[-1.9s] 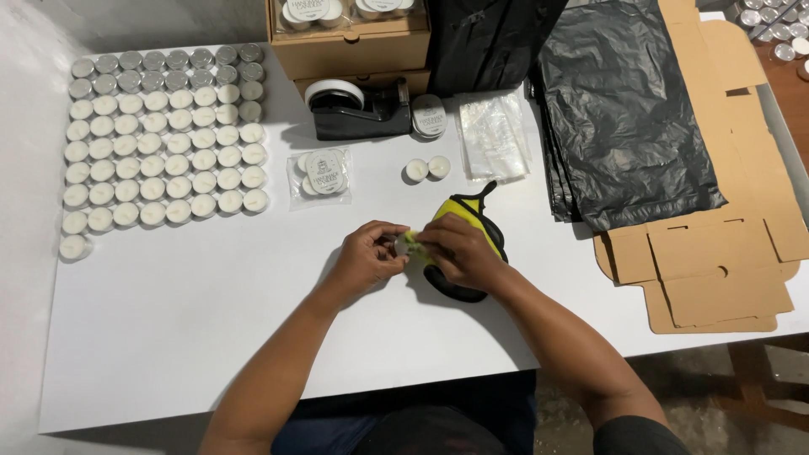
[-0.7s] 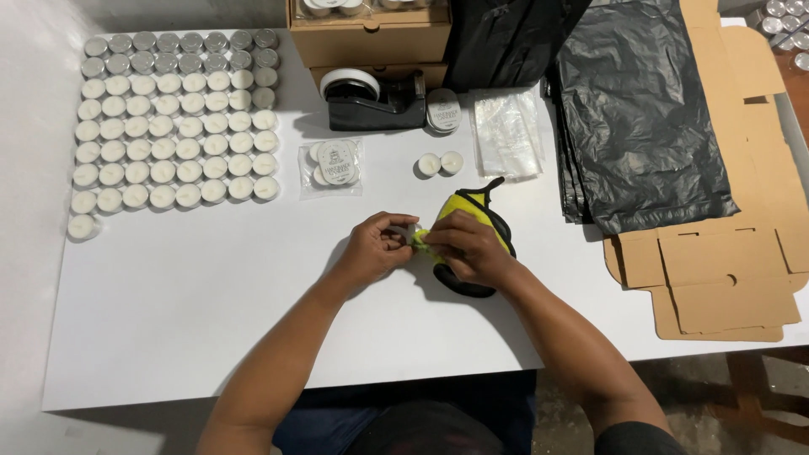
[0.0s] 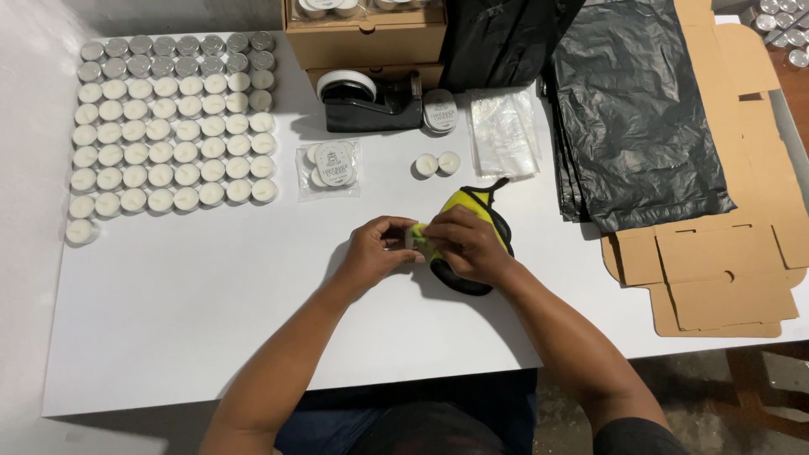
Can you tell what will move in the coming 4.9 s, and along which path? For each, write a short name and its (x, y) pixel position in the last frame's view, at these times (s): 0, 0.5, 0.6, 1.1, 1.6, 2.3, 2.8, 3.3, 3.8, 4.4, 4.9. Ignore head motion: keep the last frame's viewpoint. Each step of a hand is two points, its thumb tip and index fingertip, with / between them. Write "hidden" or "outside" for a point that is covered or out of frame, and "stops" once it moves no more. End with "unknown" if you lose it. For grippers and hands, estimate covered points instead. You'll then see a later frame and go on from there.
left hand: (424, 262)/(415, 228) (418, 257)/(416, 229) (420, 259)/(419, 227) (417, 258)/(416, 224) (408, 251)/(416, 226) (414, 253)/(408, 222) (410, 253)/(413, 223) (406, 252)/(412, 225) (415, 252)/(414, 223) stops

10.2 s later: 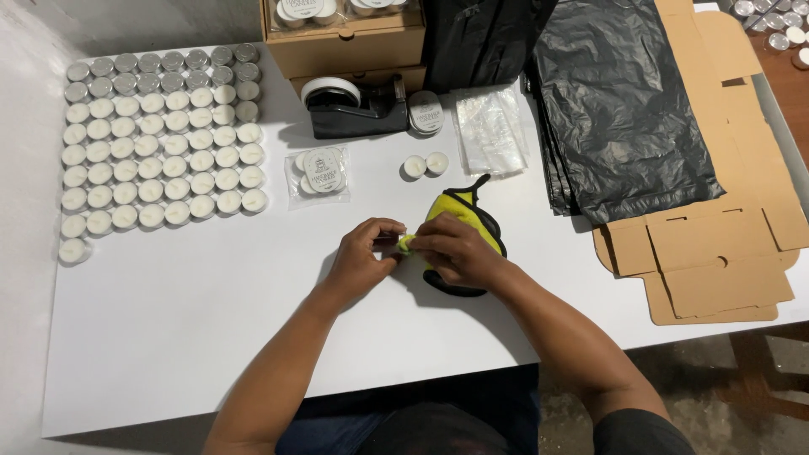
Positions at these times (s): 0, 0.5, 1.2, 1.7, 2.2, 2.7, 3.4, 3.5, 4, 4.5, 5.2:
white tealight candle in metal cup: (401, 244) (401, 241) (401, 237) (402, 232) (387, 174) stops
white tealight candle in metal cup: (71, 250) (71, 250) (71, 250) (71, 250) (71, 250) (71, 250) (79, 255) (84, 261) (228, 233) (384, 214) (405, 224)
yellow cloth with black trim: (463, 235) (465, 234) (459, 238) (465, 236) (489, 230) (491, 230) (487, 231) (487, 230) (488, 230) (485, 229) (464, 233)
left hand: (395, 260)/(403, 232) (408, 263)/(400, 233) (403, 251)/(405, 225) (404, 248)/(403, 221) (388, 183)/(384, 153) (373, 192)/(364, 159) (92, 247)/(69, 246) (96, 248)/(78, 248) (242, 242)/(214, 209) (388, 228)/(380, 202) (410, 241)/(405, 215)
right hand: (421, 248)/(410, 246) (424, 236)/(415, 233) (421, 249)/(412, 247) (424, 237)/(416, 230) (445, 223)/(439, 213) (446, 222)/(440, 214) (446, 224)/(440, 213) (444, 224)/(440, 213) (443, 225)/(437, 216) (437, 236)/(431, 226) (429, 237)/(420, 222)

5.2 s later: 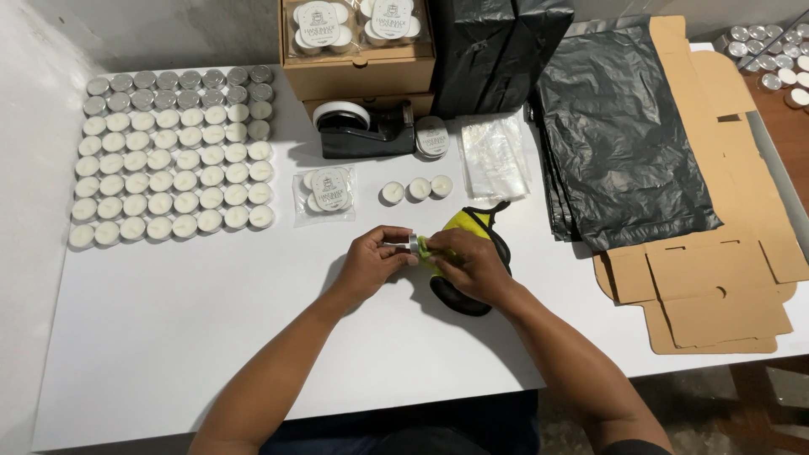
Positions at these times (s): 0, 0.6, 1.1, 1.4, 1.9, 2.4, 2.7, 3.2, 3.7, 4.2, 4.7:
right hand: (434, 258)/(426, 243) (434, 258)/(423, 250) (432, 256)/(424, 248) (432, 253)/(425, 246) (432, 260)/(426, 256) (428, 268)/(421, 265) (431, 262)/(422, 258) (431, 257)/(419, 252) (431, 261)/(421, 254) (431, 262)/(419, 257) (430, 255)/(420, 246)

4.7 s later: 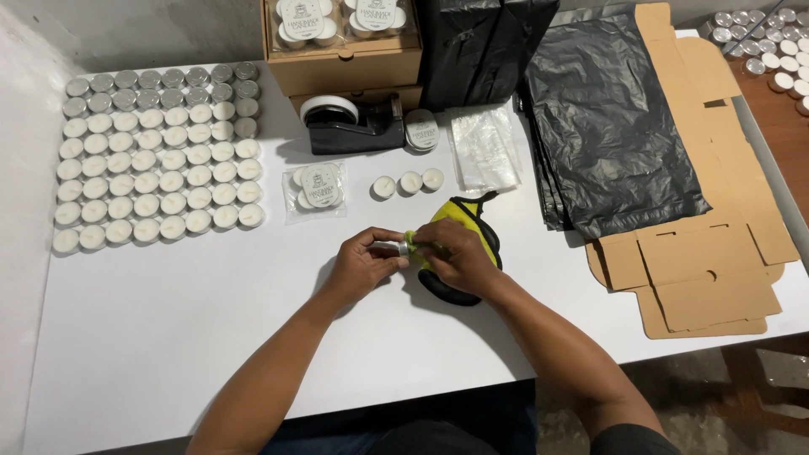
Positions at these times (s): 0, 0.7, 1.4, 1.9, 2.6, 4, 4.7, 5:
right hand: (422, 248)/(412, 240) (419, 255)/(407, 251) (420, 256)/(410, 253) (421, 250)/(409, 246) (425, 256)/(412, 253) (421, 259)/(410, 258) (424, 250)/(412, 247) (423, 249)/(416, 240)

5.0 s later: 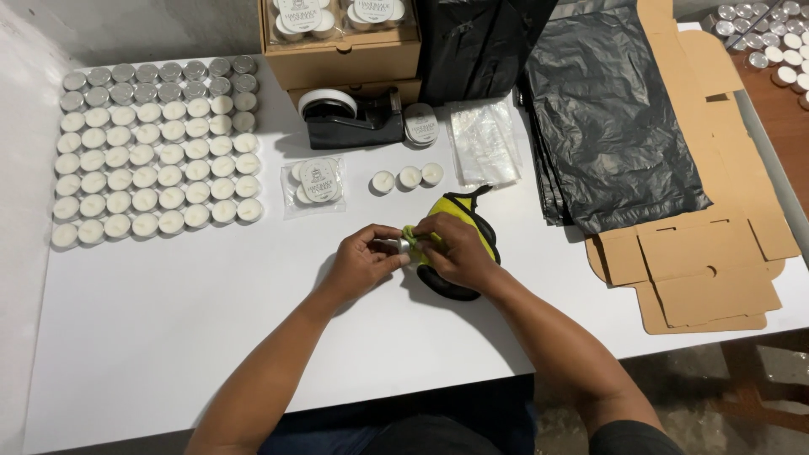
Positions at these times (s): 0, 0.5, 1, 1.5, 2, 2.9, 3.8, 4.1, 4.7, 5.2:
left hand: (407, 267)/(402, 239) (407, 257)/(400, 236) (408, 261)/(405, 232) (400, 258)/(395, 222) (406, 258)/(401, 228) (400, 250)/(398, 227) (400, 252)/(399, 232) (401, 257)/(397, 229) stops

